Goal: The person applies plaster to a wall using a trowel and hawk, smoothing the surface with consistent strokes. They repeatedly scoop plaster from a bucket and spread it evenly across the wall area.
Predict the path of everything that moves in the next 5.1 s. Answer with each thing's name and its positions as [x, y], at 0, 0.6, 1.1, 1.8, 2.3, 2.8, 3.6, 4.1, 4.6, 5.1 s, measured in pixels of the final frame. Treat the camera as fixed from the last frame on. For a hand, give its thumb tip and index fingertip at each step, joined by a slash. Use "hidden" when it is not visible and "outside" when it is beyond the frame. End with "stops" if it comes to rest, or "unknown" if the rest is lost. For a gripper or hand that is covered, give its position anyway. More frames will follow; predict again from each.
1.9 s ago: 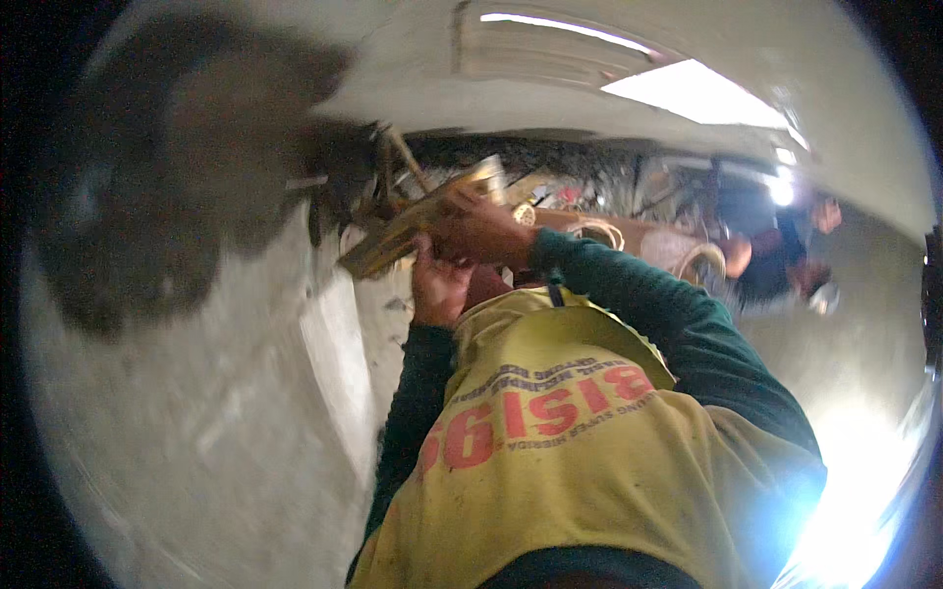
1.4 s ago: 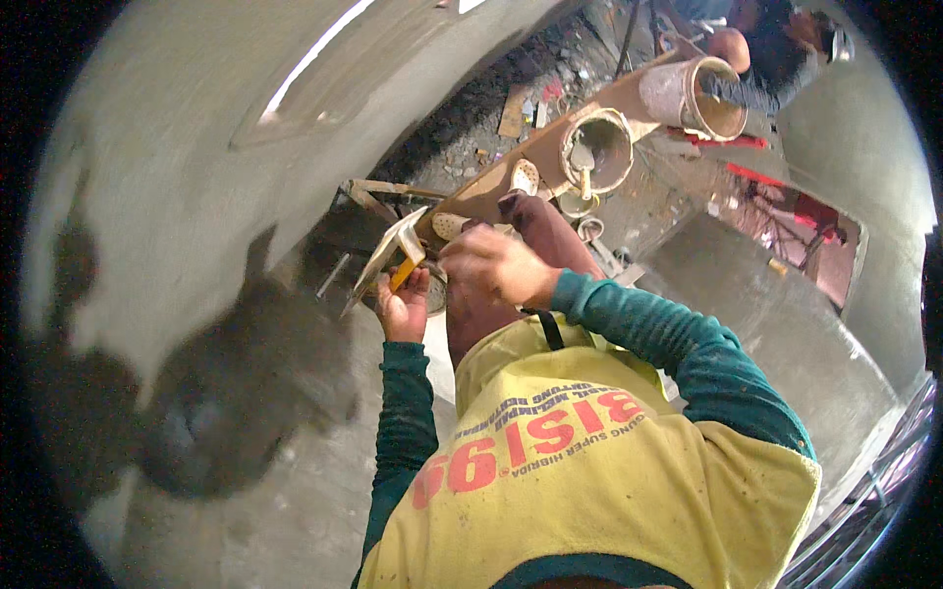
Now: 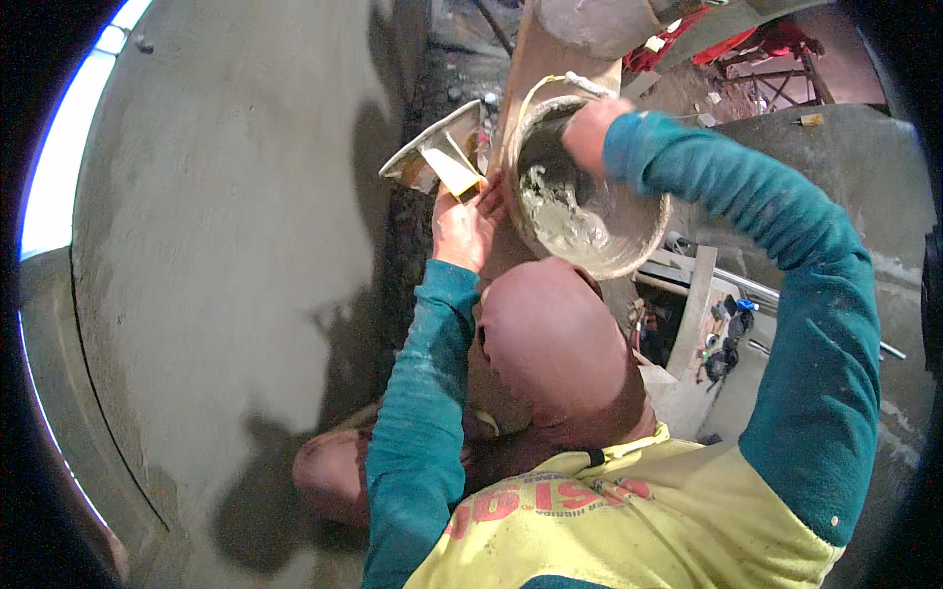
rectangular plastering float with yellow handle: [435, 147] [493, 92] [533, 78] [523, 109] [520, 110] [515, 106] [506, 85] [487, 76] [496, 89] [491, 93]
pointed trowel with wooden handle: hidden [606, 175] [587, 163] [574, 215] [588, 222] [594, 206] [603, 208] [600, 195] [598, 186] [577, 210]
small mortar bucket with yellow wire handle: [586, 188] [594, 183] [595, 185] [597, 206] [597, 208] [599, 207] [592, 189] [584, 182] [588, 189] [587, 190]
left hand: [463, 186]/[479, 179] [480, 122]/[495, 110] [514, 89]/[534, 95] [500, 109]/[523, 109] [496, 126]/[519, 121] [512, 136]/[506, 129] [498, 119]/[501, 114] [485, 113]/[478, 104] [474, 111]/[495, 123] [487, 119]/[494, 120]
right hand: [594, 155]/[595, 148] [649, 240]/[649, 211] [591, 218]/[598, 202] [597, 264]/[601, 248] [603, 276]/[611, 260] [618, 266]/[622, 246] [619, 261]/[626, 245] [615, 250]/[618, 231] [608, 240]/[611, 223] [602, 260]/[607, 242]

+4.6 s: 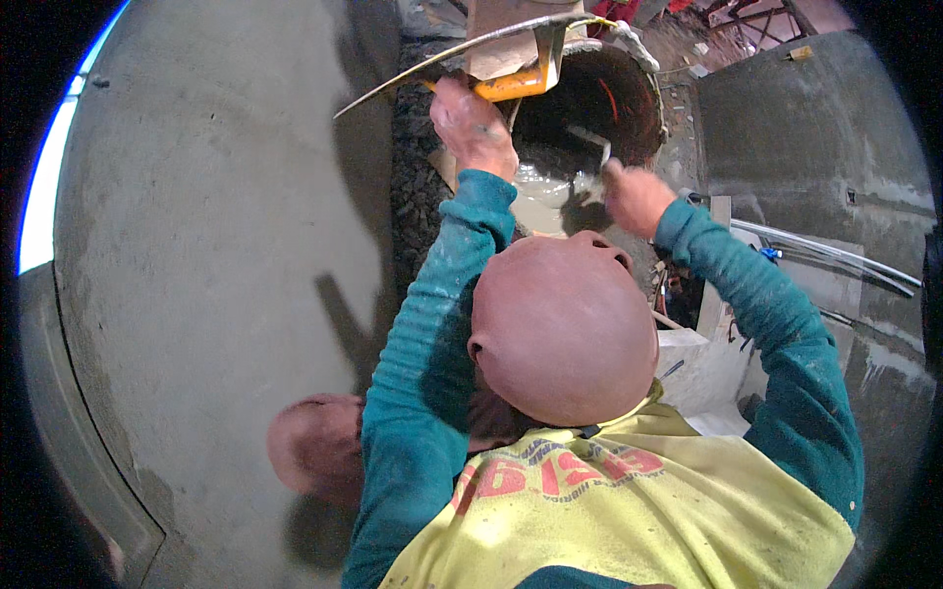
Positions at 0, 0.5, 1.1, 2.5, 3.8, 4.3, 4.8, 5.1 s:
rectangular plastering float with yellow handle: [469, 56] [465, 62] [458, 68] [446, 102] [460, 92] [433, 99] [418, 102] [428, 100]
pointed trowel with wooden handle: [595, 143] [577, 170] [625, 147] [563, 186] [591, 163] [595, 169] [583, 177] [573, 188]
small mortar bucket with yellow wire handle: [581, 140] [580, 144] [566, 143] [561, 147] [563, 134] [550, 146] [541, 144] [554, 142]
left hand: [450, 80]/[475, 90] [466, 87]/[474, 88] [453, 90]/[472, 97] [451, 132]/[450, 123] [475, 123]/[473, 119] [441, 133]/[444, 132] [411, 128]/[423, 114] [419, 126]/[431, 106]
right hand: [613, 194]/[614, 177] [610, 214]/[612, 195] [620, 166]/[632, 155] [592, 232]/[602, 210] [606, 199]/[614, 197] [617, 209]/[622, 190] [595, 204]/[604, 195] [588, 218]/[601, 211]

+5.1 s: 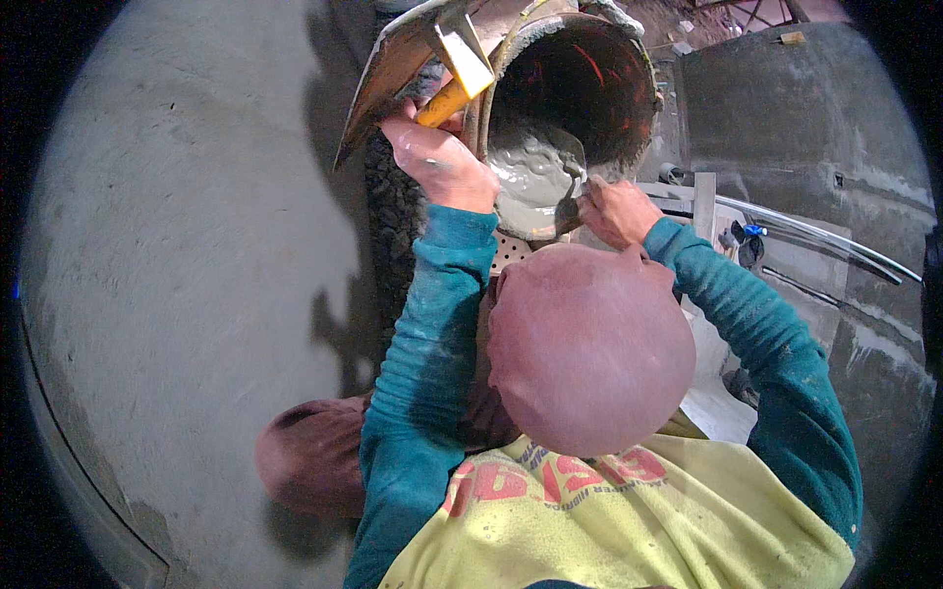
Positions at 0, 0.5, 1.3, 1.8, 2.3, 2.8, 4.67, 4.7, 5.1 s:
rectangular plastering float with yellow handle: [407, 71] [426, 72] [376, 74] [427, 35] [356, 46] [361, 83] hidden hidden hidden
pointed trowel with wooden handle: [567, 171] [558, 178] [533, 176] [621, 153] [618, 107] [592, 21] hidden hidden outside
small mortar bucket with yellow wire handle: [564, 124] [583, 122] [553, 112] [590, 112] [554, 74] stops
left hand: [396, 102]/[411, 78] [404, 99]/[429, 86] [382, 93]/[402, 72] [427, 61]/[471, 43] [354, 69]/[390, 64] [396, 87]/[379, 77] unknown
right hand: [584, 204]/[597, 196] [578, 216]/[587, 207] [571, 207]/[563, 230] [662, 204]/[646, 216] [673, 151]/[655, 172] [705, 69]/[682, 103] outside outside [501, 12]/outside

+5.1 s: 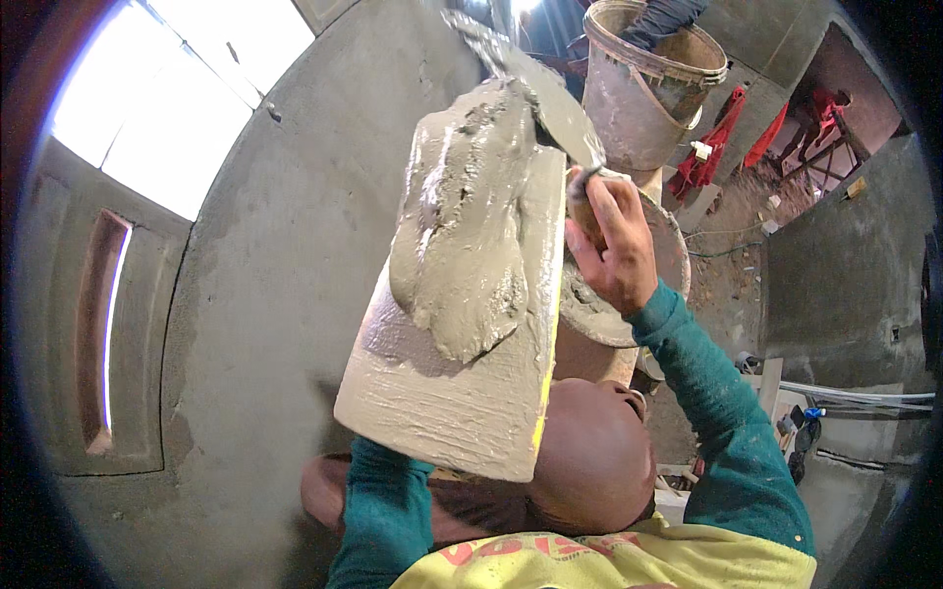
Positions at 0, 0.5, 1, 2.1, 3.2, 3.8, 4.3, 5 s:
pointed trowel with wooden handle: [557, 118] [672, 186] [578, 221] hidden hidden hidden hidden hidden
right hand: [574, 226]/[585, 174] [663, 300]/[668, 249] [675, 250]/[656, 279] [582, 245]/[587, 225] unknown

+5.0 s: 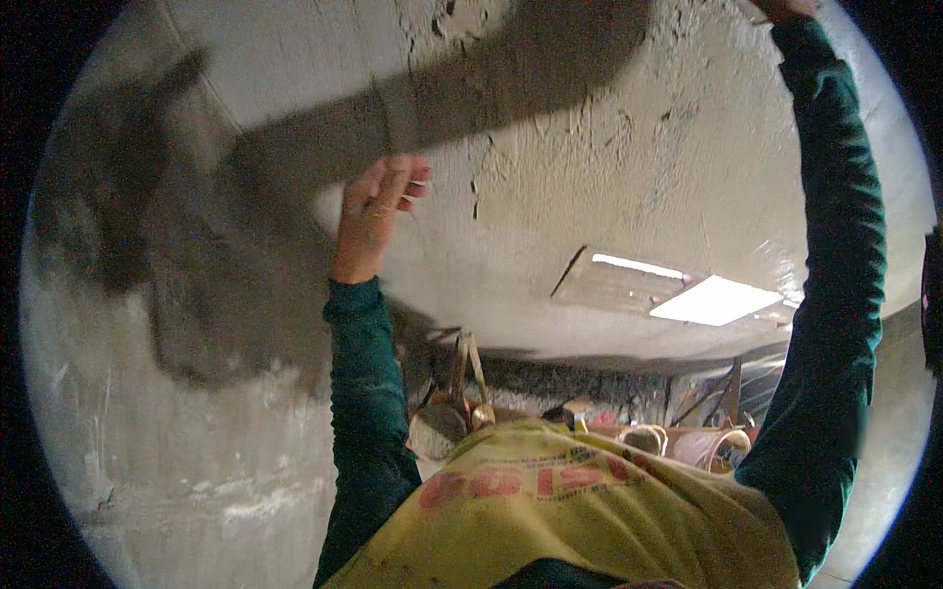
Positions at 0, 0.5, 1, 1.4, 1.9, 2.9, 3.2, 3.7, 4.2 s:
rectangular plastering float with yellow handle: [711, 51] [794, 91] [470, 262] [457, 190] [707, 35] [500, 148] [700, 50] [615, 261] [627, 206]
left hand: [403, 167]/[423, 168] [345, 259]/[356, 258] [364, 305]/[374, 308] [341, 308]/[350, 308] [355, 261]/[366, 262] [354, 288]/[365, 292] [369, 274]/[377, 277] [420, 264]/[424, 271] [487, 262]/[489, 269]

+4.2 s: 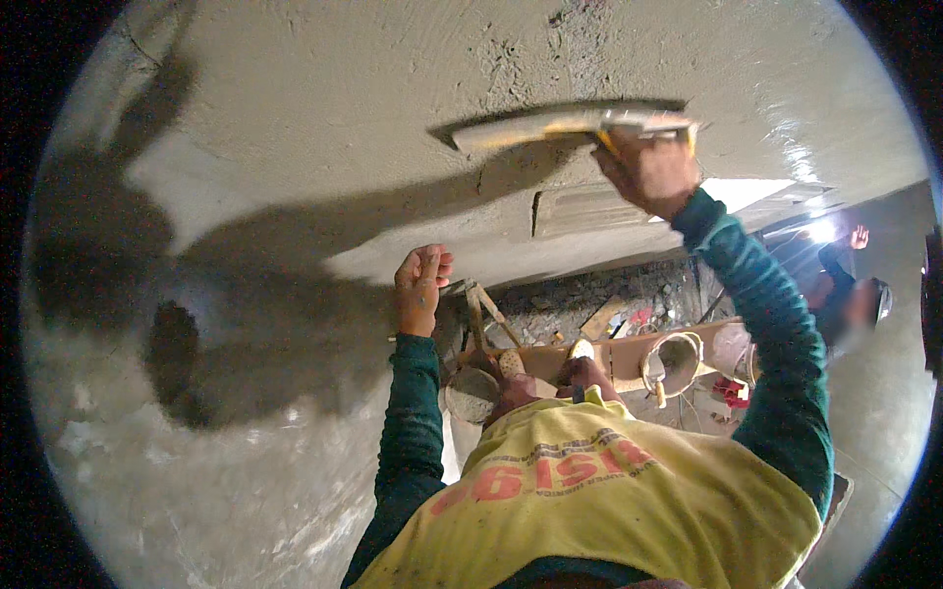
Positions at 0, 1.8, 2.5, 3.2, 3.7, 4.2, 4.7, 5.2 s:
rectangular plastering float with yellow handle: [578, 131] hidden [611, 193] [832, 86] [609, 167] [671, 132] [592, 200] [757, 88]
left hand: [436, 248]/[444, 249] [447, 271]/[458, 273] [453, 320]/[461, 322] [451, 327]/[460, 326] [431, 356]/[442, 355] [426, 338]/[436, 339] [420, 363]/[429, 364] [436, 352]/[446, 351]

